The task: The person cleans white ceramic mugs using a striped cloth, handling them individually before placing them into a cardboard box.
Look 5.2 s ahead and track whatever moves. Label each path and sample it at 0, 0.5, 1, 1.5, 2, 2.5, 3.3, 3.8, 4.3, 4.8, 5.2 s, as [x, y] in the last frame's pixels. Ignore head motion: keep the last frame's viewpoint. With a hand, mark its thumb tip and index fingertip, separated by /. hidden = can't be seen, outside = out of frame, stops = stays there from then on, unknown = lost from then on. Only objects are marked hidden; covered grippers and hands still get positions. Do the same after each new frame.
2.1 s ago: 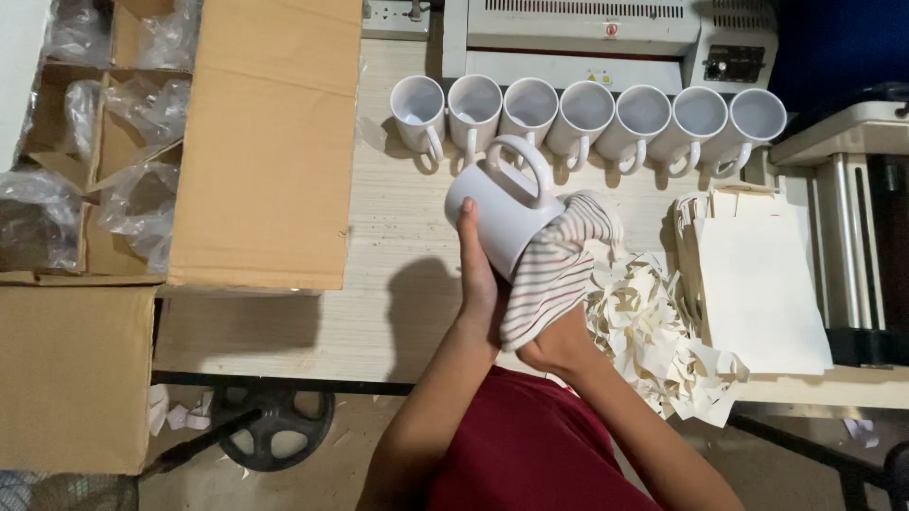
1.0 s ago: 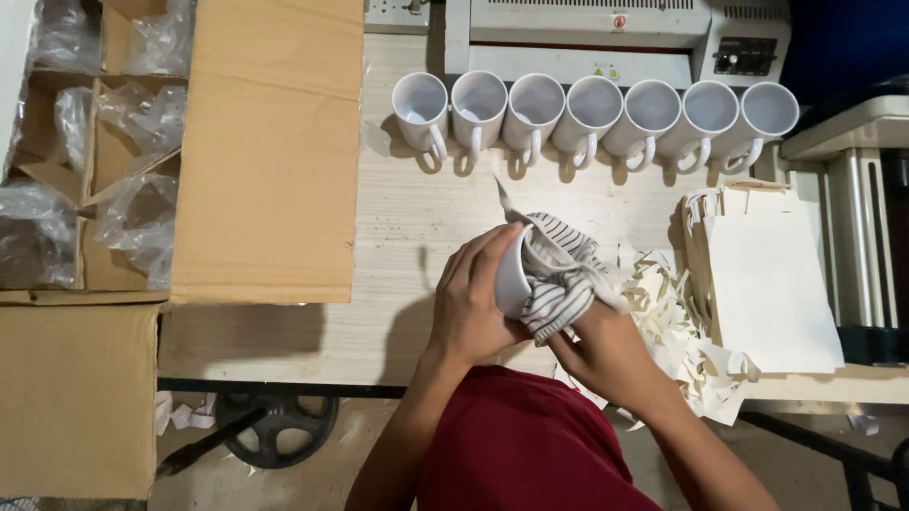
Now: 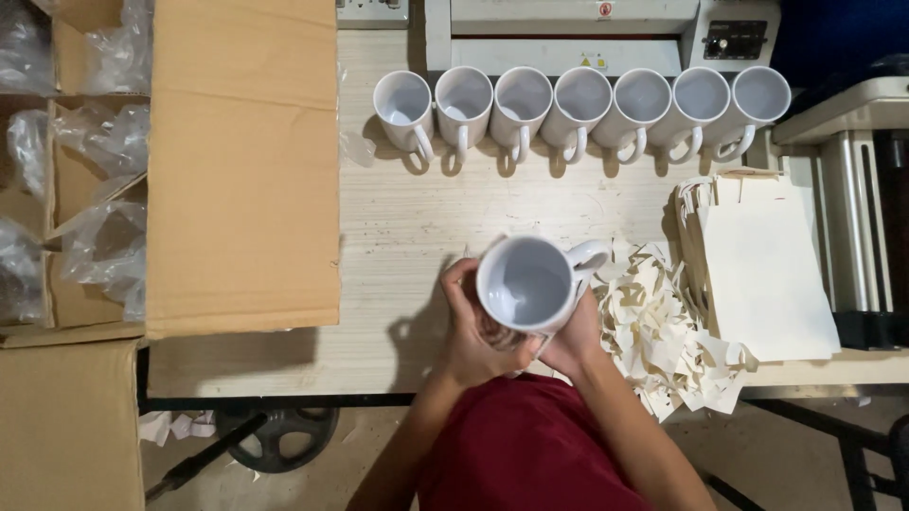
white ceramic mug: [527, 285] [485, 266] [494, 260] [507, 254] [505, 247] [514, 284] [501, 285] [504, 264] [516, 272] [525, 257] [531, 271]
striped cloth: [514, 329] [521, 324] [519, 314] [528, 301] [537, 258] [534, 264] [533, 290] [533, 292] [540, 301] [557, 275] [552, 300]
left hand: [537, 340]/[474, 260] [509, 264]/[465, 234] [455, 239]/[465, 234] [478, 242]/[474, 217] [490, 246]/[470, 219] [486, 268]/[473, 245] [474, 270]/[466, 259] [475, 268]/[464, 244] [483, 273]/[473, 249] [498, 286]/[483, 252] [480, 287]/[489, 250]
right hand: [575, 265]/[524, 259] [531, 304]/[532, 280] [539, 265]/[537, 243] [548, 247]/[532, 244] [524, 261]/[541, 228] [539, 253]/[515, 259] [544, 254]/[514, 256] [509, 302]/[538, 253] [556, 255]/[531, 260] [516, 288]/[538, 244] [583, 243]/[546, 250]

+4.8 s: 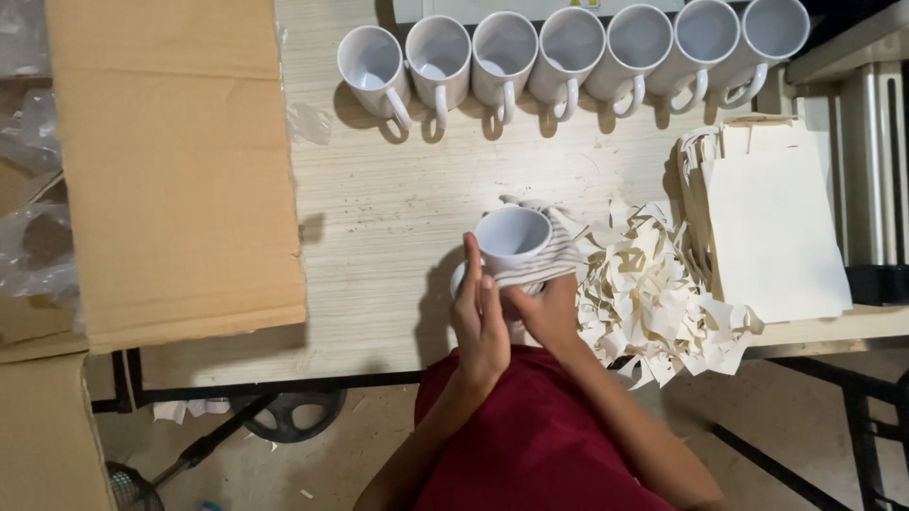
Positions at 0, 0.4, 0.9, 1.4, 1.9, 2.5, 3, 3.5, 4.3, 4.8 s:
white ceramic mug: [511, 244] [519, 260] [503, 299] [494, 270] [482, 240] [475, 228] [486, 220] [479, 217] [468, 213] [470, 216]
striped cloth: [547, 261] [545, 282] [510, 287] [510, 292] [501, 302] [495, 337] [514, 301] [499, 274] [496, 206] [508, 196]
left hand: [482, 278]/[467, 238] [462, 280]/[473, 236] [431, 244]/[460, 280] [439, 235]/[443, 265] [422, 224]/[426, 246] [417, 214]/[420, 233] [422, 210]/[444, 203] [437, 235]/[441, 210] [429, 232]/[448, 206] [446, 227]/[443, 215]
right hand: [503, 278]/[528, 227] [577, 222]/[539, 228] [514, 260]/[477, 262] [521, 240]/[477, 242] [516, 291]/[496, 288] [510, 344]/[492, 336] [537, 278]/[521, 264] [529, 246]/[518, 225] [468, 227]/[476, 207] [493, 204]/[502, 191]

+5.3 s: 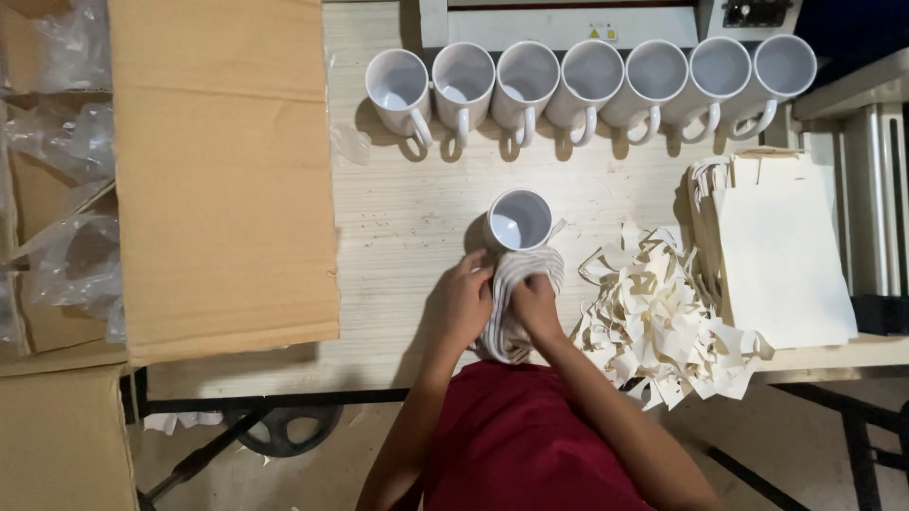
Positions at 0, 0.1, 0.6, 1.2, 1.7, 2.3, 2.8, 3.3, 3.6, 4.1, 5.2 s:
white ceramic mug: [518, 224] [518, 222] [510, 229] [505, 239] [508, 241] [521, 241] [506, 237] [501, 244] [486, 250] [400, 184] hidden
striped cloth: [517, 291] [520, 292] [526, 289] [539, 287] [541, 262] [544, 279] [541, 271] [535, 269] [532, 280] [505, 278] [465, 263]
left hand: [486, 285]/[498, 266] [489, 286]/[495, 280] [508, 280]/[502, 266] [493, 280]/[489, 277] [487, 286]/[484, 280] [484, 281]/[490, 273] [493, 280]/[492, 268] [494, 289]/[490, 275] [493, 298]/[501, 290] [433, 228]/[445, 236] [395, 127]/[398, 123]
right hand: [516, 278]/[507, 278] [517, 271]/[509, 272] [501, 286]/[503, 269] [509, 302]/[524, 268] [503, 276]/[531, 233] [541, 273]/[546, 251] [533, 280]/[540, 255] [538, 230]/[522, 225] [509, 273]/[505, 276] [534, 291]/[536, 264] [505, 304]/[516, 265]

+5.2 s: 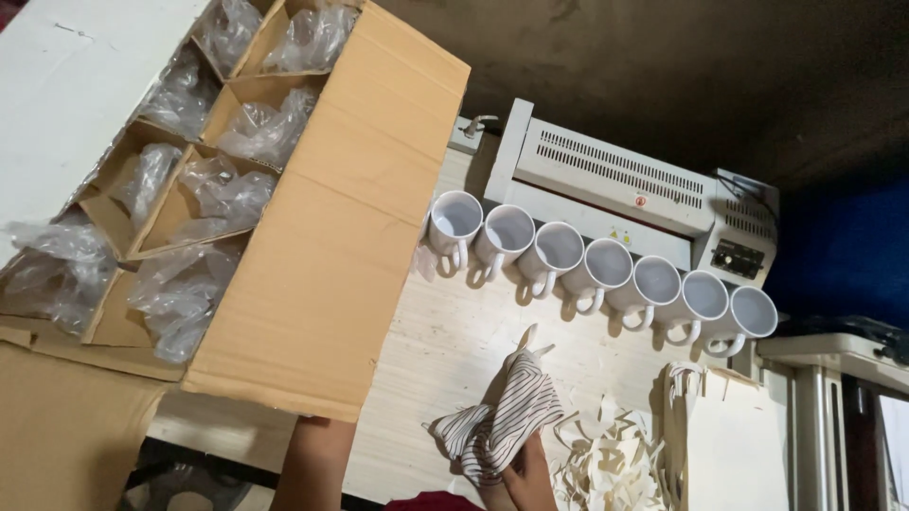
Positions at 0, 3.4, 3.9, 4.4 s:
striped cloth: [500, 419] [489, 457] stops
white ceramic mug: hidden [171, 5] outside outside
clear plastic bag: hidden [173, 1] outside outside
left hand: [461, 264]/[461, 259] [202, 44]/[185, 28] [191, 28]/outside outside

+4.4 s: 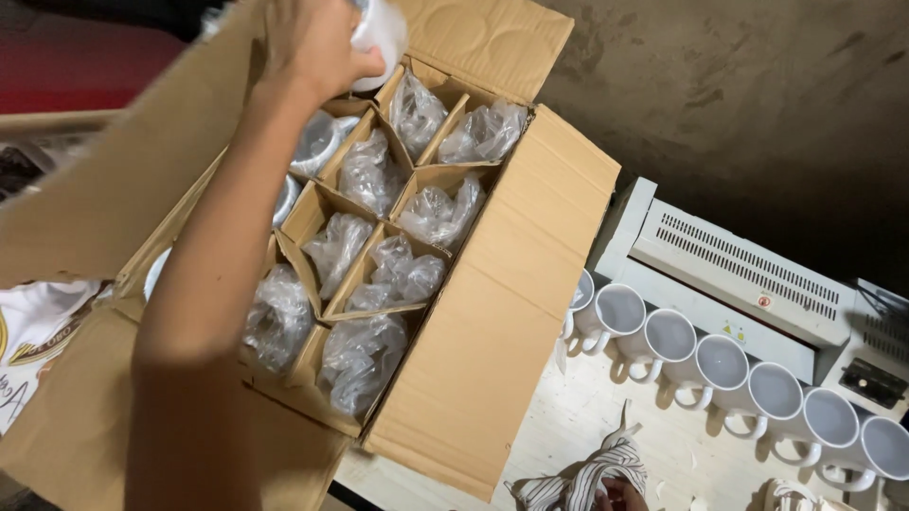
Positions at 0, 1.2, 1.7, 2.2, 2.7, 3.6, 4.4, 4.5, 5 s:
white ceramic mug: [369, 40] [654, 451] [605, 433] [607, 443] [633, 478] [636, 478] [625, 462] [626, 462] [635, 465]
clear plastic bag: [376, 38] [659, 453] [602, 427] [600, 435] [635, 474] [639, 475] [626, 451] stops
left hand: [378, 61]/[354, 39] [675, 500]/[644, 479] [605, 472]/[602, 472] [598, 477]/[599, 478] [612, 476]/[611, 447] [641, 478]/[627, 442] [612, 458]/[619, 448] [614, 460]/[618, 442] [590, 445]/[595, 423]
right hand: [598, 486]/[608, 479] outside outside outside [672, 493]/[674, 481] [666, 487]/[677, 468] [631, 476]/[635, 457] [638, 476]/[646, 450] [648, 478]/[665, 446]

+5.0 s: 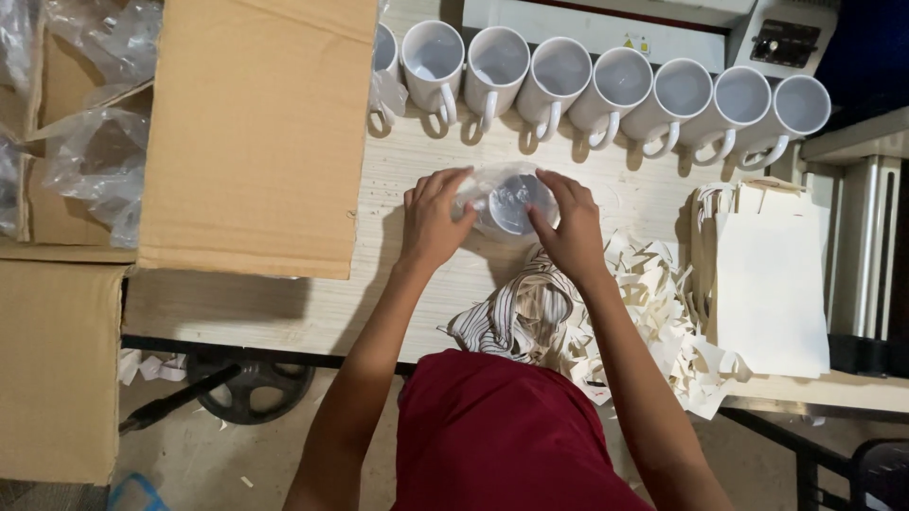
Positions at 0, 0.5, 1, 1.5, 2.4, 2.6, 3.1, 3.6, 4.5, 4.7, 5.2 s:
clear plastic bag: [506, 202] [506, 199] [508, 206] [511, 210] [507, 203] [505, 204] [496, 222] [493, 231] [491, 238] [491, 242] [494, 246]
left hand: [472, 204]/[471, 180] [483, 210]/[485, 198] [480, 203]/[473, 205] [487, 227]/[495, 186] [503, 228]/[499, 186] [504, 234]/[491, 178] [499, 242]/[480, 178] [459, 217]/[453, 203] [449, 217]/[444, 201] [454, 220]/[449, 204] [463, 234]/[453, 200]
right hand: [530, 211]/[539, 172] [521, 214]/[521, 195] [523, 239]/[527, 234] [534, 235]/[539, 215] [528, 219]/[532, 199] [517, 224]/[537, 180] [527, 216]/[541, 184] [513, 231]/[536, 187] [534, 230]/[545, 205] [530, 233]/[540, 208] [527, 242]/[545, 200]

